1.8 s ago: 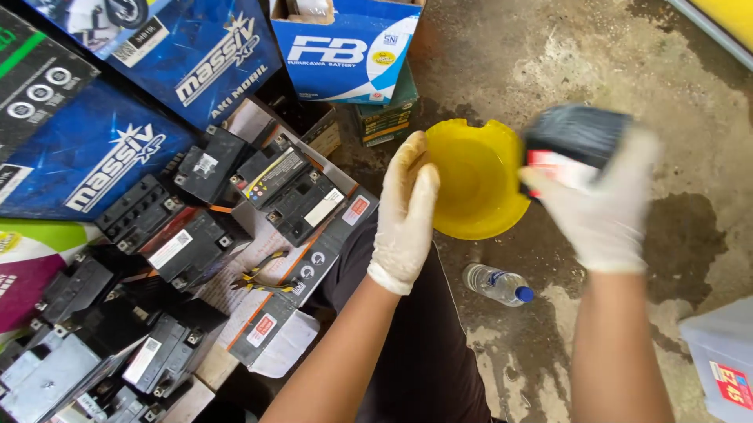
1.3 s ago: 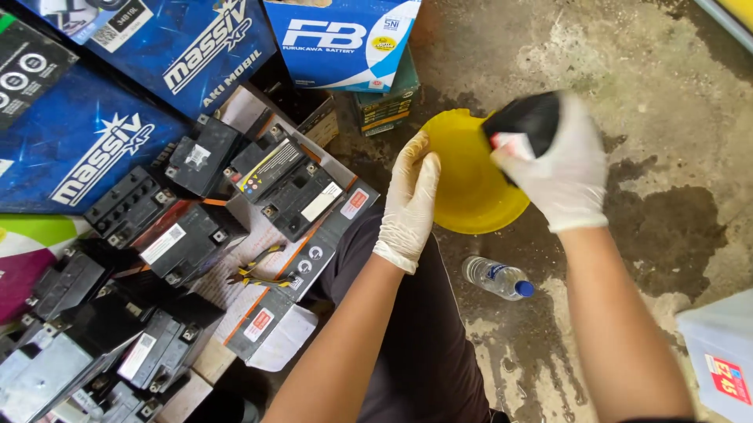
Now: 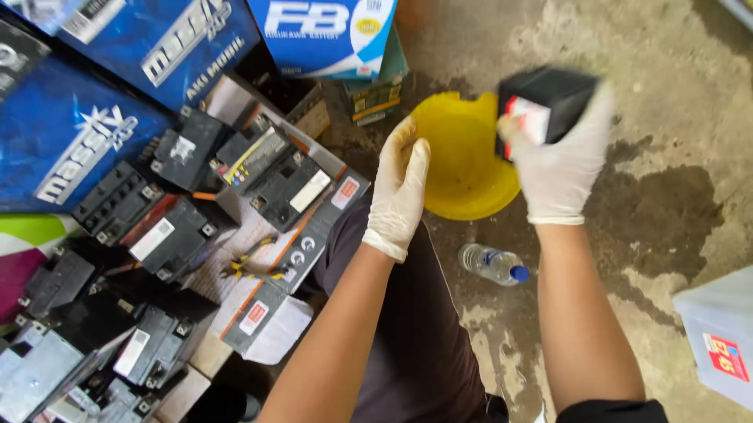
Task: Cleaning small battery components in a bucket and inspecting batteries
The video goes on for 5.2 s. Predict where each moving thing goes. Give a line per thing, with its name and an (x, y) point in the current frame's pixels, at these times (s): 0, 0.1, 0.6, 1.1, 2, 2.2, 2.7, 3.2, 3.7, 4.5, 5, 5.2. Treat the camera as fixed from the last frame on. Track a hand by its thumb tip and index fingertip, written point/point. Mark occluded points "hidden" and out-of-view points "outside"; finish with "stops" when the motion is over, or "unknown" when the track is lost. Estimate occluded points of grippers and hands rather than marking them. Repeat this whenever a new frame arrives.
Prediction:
small black battery with red and white label: (545, 108) (492, 146) (499, 164) (591, 165) (481, 168) (485, 172) (489, 199) (693, 140) (575, 119) (515, 167) (534, 179) (528, 192)
left hand: (420, 148)/(409, 121) (421, 148)/(409, 125) (423, 152)/(410, 128) (418, 156)/(412, 131) (483, 193)/(453, 141) (483, 185)/(463, 158) (484, 185)/(466, 188) (371, 144)/(428, 140) (384, 141)/(421, 136) (396, 149)/(422, 142) (515, 216)/(489, 169) (522, 250)/(477, 182)
right hand: (503, 121)/(590, 75) (469, 155)/(511, 108) (474, 178)/(519, 129) (568, 175)/(624, 153) (480, 164)/(488, 156) (530, 185)/(529, 166) (486, 201)/(482, 201) (645, 161)/outside (535, 122)/(592, 119) (495, 169)/(529, 162) (574, 170)/(536, 160) (564, 190)/(527, 153)

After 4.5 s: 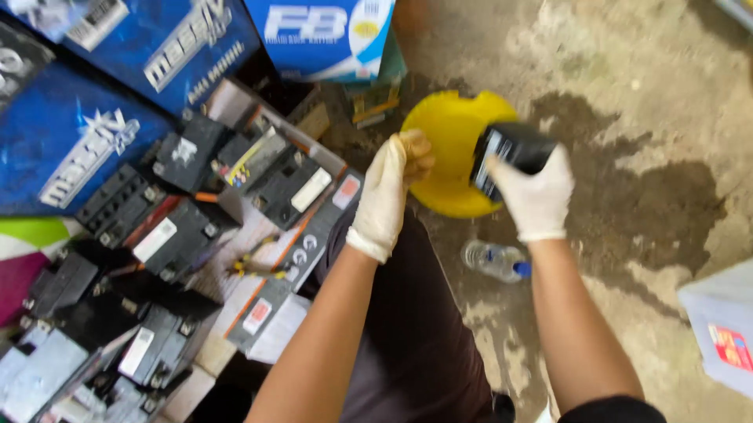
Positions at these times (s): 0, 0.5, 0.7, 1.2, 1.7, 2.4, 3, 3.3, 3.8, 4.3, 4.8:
small black battery with red and white label: (513, 159) (531, 169) (526, 182) (552, 207) (555, 219) (699, 172) (534, 113) (542, 132) (524, 146) (496, 173) (479, 190)
left hand: (393, 142)/(419, 135) (513, 207)/(487, 161) (520, 240)/(474, 173) (537, 270)/(498, 188) (533, 276)/(501, 199) (428, 163)/(424, 138) (414, 152)/(407, 127) (415, 149)/(405, 126) (411, 151)/(404, 130) (429, 159)/(416, 133) (496, 223)/(459, 170)
right hand: (493, 161)/(527, 153) (572, 159)/(534, 150) (562, 179)/(524, 143) (571, 208)/(517, 144) (588, 210)/(535, 154) (713, 174)/outside (497, 125)/(559, 100) (506, 136)/(560, 122) (488, 155)/(547, 131) (477, 155)/(503, 147) (520, 184)/(516, 158)

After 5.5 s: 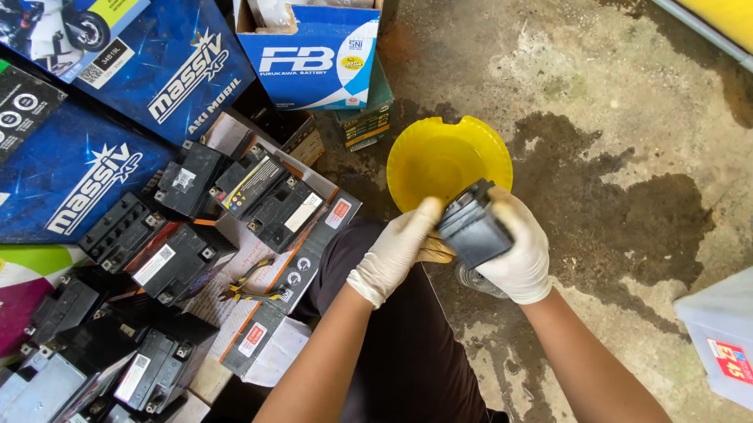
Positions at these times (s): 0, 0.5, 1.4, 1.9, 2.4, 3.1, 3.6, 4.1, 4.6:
small black battery with red and white label: (474, 224) (487, 169) (528, 140) (518, 199) (546, 222) (600, 159) (640, 161) (648, 189) (527, 176)
left hand: (439, 200)/(446, 215) (364, 189)/(406, 178) (363, 194)/(402, 177) (362, 196)/(392, 175) (361, 193)/(397, 174) (363, 196)/(403, 179) (366, 195)/(405, 177) (368, 198)/(407, 178) (414, 202)/(424, 186)
right hand: (456, 240)/(495, 206) (465, 177)/(504, 177) (485, 151)/(538, 131) (559, 199)/(495, 172) (612, 235)/(528, 165) (559, 169)/(670, 172) (605, 154)/(726, 216) (616, 209)/(672, 201) (503, 170)/(579, 159)

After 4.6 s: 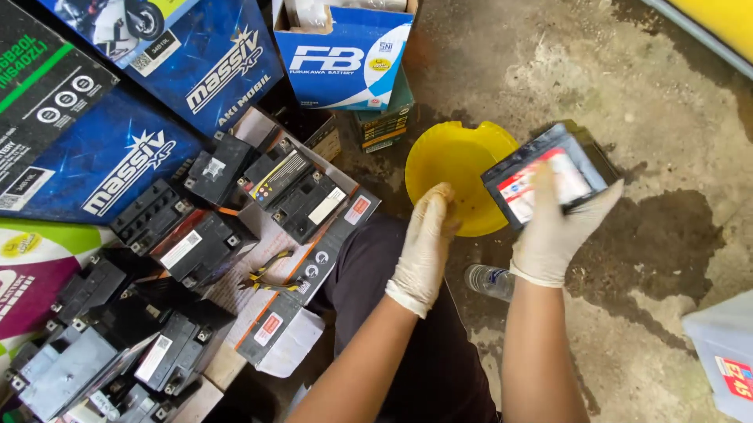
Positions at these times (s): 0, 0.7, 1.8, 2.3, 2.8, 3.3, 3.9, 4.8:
small black battery with red and white label: (551, 176) (505, 152) (497, 195) (487, 211) (629, 136) (596, 130) (549, 140) (370, 296)
left hand: (438, 198)/(446, 184) (429, 198)/(450, 193) (510, 204)/(467, 193) (515, 194)/(469, 205) (396, 162)/(429, 153) (361, 201)/(388, 192) (363, 210)/(391, 198) (334, 397)/(313, 299)
right hand: (526, 170)/(602, 161) (482, 153)/(531, 128) (482, 217)/(583, 195) (479, 218)/(505, 205) (564, 166)/(660, 136) (515, 163)/(572, 131) (515, 152)/(570, 126) (422, 287)/(381, 235)

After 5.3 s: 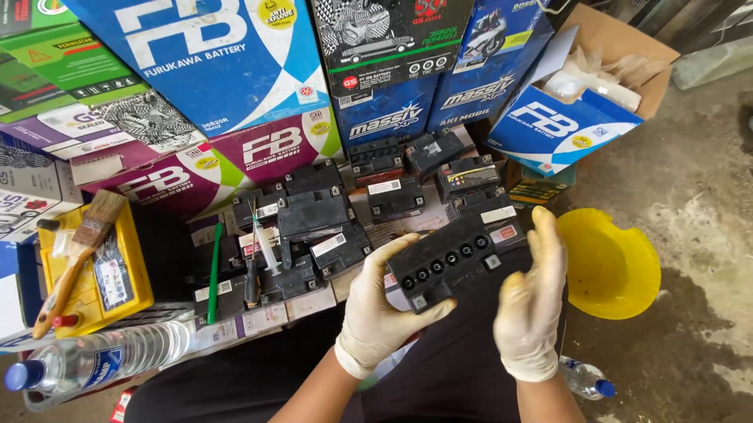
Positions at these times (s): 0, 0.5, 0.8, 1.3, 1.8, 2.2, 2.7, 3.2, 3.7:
small black battery with red and white label: (453, 268) (396, 242) (387, 237) (406, 245) (471, 272) (480, 245) (688, 248) (687, 261) (652, 261)
left hand: (452, 306)/(409, 239) (402, 285)/(358, 222) (392, 279)/(351, 227) (410, 291)/(360, 223) (464, 314)/(434, 226) (488, 282)/(453, 204) (610, 259)/(571, 187) (588, 253)/(573, 228) (558, 256)/(557, 236)
right hand: (518, 276)/(544, 218) (412, 294)/(421, 244) (383, 313)/(391, 255) (447, 284)/(483, 224) (463, 296)/(476, 253) (483, 283)/(482, 237) (670, 262)/(727, 233) (653, 255)/(713, 266) (630, 257)/(678, 260)

